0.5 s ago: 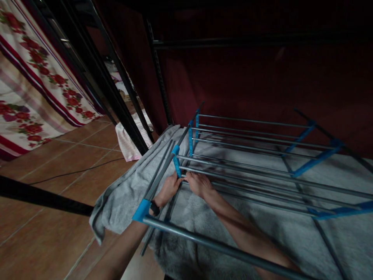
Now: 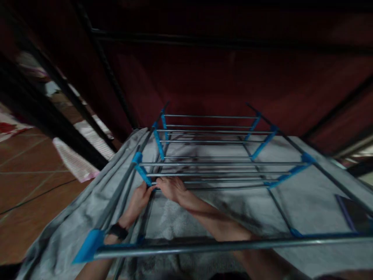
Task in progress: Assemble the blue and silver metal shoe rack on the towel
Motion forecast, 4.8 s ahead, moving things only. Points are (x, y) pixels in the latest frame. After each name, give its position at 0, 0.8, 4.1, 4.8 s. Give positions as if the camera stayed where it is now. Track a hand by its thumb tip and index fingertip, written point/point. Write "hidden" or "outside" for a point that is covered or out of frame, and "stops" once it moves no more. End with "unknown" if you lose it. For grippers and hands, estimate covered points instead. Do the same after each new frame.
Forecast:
silver metal rod: hidden hidden (167, 143) (201, 146)
left hand: (155, 185)/(153, 185) (154, 185)/(150, 184) (195, 149)/(196, 149) (213, 150)/(212, 151)
right hand: (156, 186)/(158, 185) (155, 185)/(158, 183) (314, 155)/(305, 154) (267, 154)/(263, 149)

